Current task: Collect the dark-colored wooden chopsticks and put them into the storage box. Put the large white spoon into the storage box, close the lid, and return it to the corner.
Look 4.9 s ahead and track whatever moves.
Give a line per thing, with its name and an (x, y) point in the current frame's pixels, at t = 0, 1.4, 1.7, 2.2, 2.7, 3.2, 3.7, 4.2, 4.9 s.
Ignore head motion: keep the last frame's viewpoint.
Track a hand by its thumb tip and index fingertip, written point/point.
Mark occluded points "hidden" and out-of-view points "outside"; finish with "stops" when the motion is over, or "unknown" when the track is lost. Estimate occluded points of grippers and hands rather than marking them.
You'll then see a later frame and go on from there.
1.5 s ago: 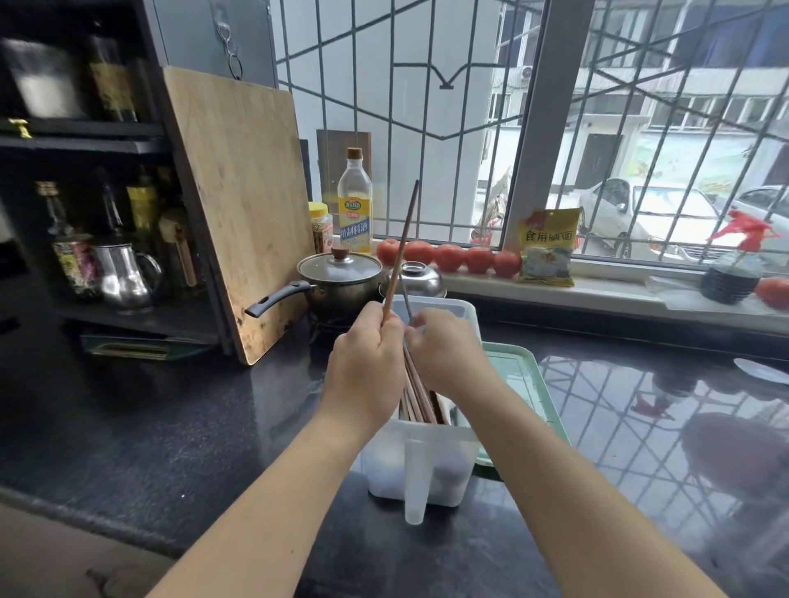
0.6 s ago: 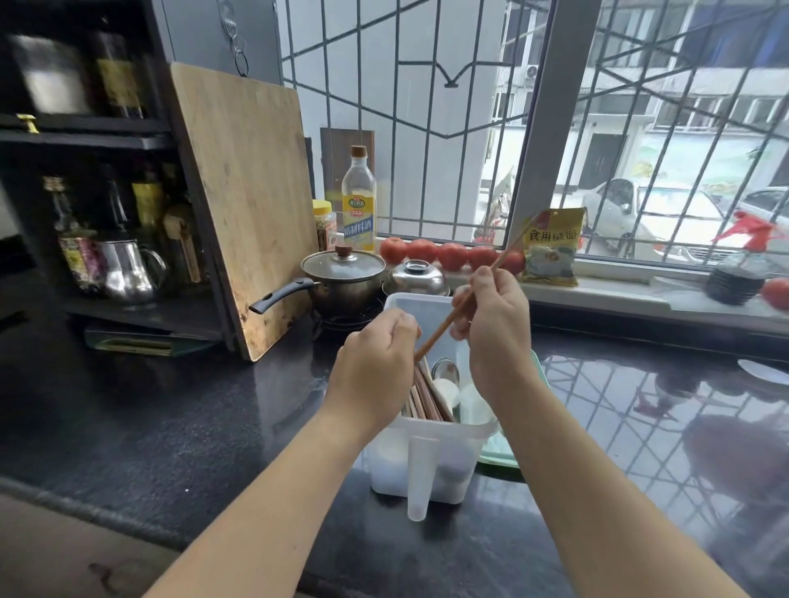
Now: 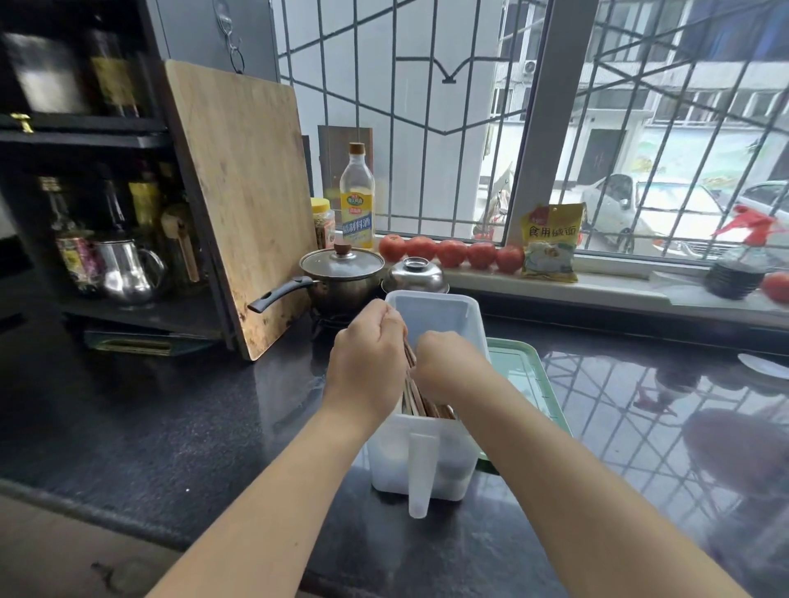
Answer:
long white rice spoon: (768, 366) (768, 366) (768, 366) (774, 385) (714, 434) (700, 398) (699, 388) (367, 302) (318, 317)
round white rice spoon: hidden outside outside outside outside outside (770, 425) (541, 321) (434, 325)
left hand: (390, 314)/(399, 339) (770, 488)/(769, 503) (727, 418)/(717, 418) (741, 435)/(712, 427) (745, 406)/(777, 427) (746, 393)/(742, 390) (732, 390)/(734, 380) (393, 291)/(394, 295) (343, 308)/(349, 314)
right hand: (424, 367)/(427, 366) outside outside outside outside outside outside (568, 326)/(555, 327) (436, 363)/(454, 312)

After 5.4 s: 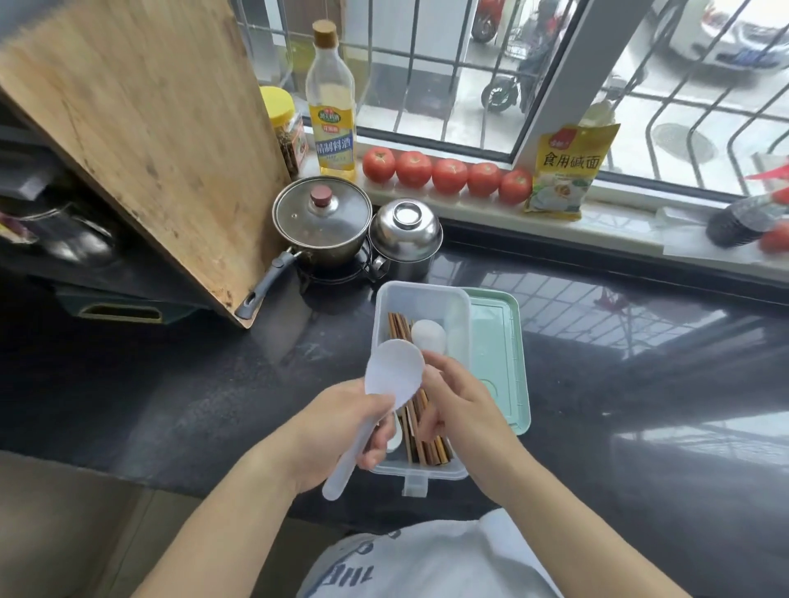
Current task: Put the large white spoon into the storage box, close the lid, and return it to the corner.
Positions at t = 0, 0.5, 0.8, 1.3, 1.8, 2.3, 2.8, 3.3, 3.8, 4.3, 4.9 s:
long white rice spoon: (376, 407) (399, 352) (355, 367) (387, 403) (398, 420) (398, 420) (398, 420) hidden hidden hidden hidden
mint green box lid: (493, 358) (493, 358) (493, 358) (493, 358) (493, 358) (500, 352) (459, 316) (423, 387) (420, 383) (435, 389) (462, 379)
translucent plastic storage box: (423, 376) (423, 376) (423, 376) (423, 376) (423, 376) (423, 376) (423, 376) (423, 376) (418, 406) (435, 408) (454, 397)
left hand: (393, 392)/(400, 411) (366, 374)/(388, 412) (316, 320)/(333, 323) (338, 374)/(336, 350) (360, 402)/(347, 373) (381, 387)/(378, 361) (442, 313)/(458, 314) (383, 381)/(391, 357) (380, 375)/(384, 364) (418, 410)/(427, 408) (431, 334)/(424, 291)
right hand: (425, 366)/(410, 352) (437, 296)/(435, 313) (404, 394)/(404, 398) (385, 406)/(397, 408) (526, 410)/(518, 399) (563, 396)/(557, 400) (433, 395)/(427, 368) (478, 381)/(468, 364) (475, 383)/(475, 389) (489, 364)/(486, 359) (460, 441)/(493, 393)

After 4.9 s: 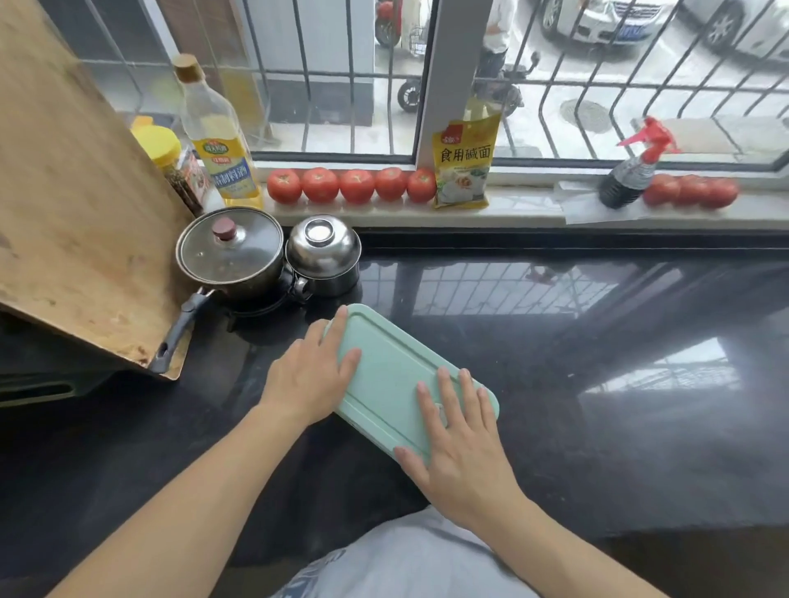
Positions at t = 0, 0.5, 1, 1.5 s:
mint green box lid: (401, 382) (524, 366) outside outside
translucent plastic storage box: (398, 401) (535, 385) outside outside
left hand: (356, 347)/(343, 306) (455, 358)/(441, 310) (744, 337)/(728, 281) outside
right hand: (399, 446)/(427, 390) (553, 436)/(549, 368) (785, 375)/outside outside

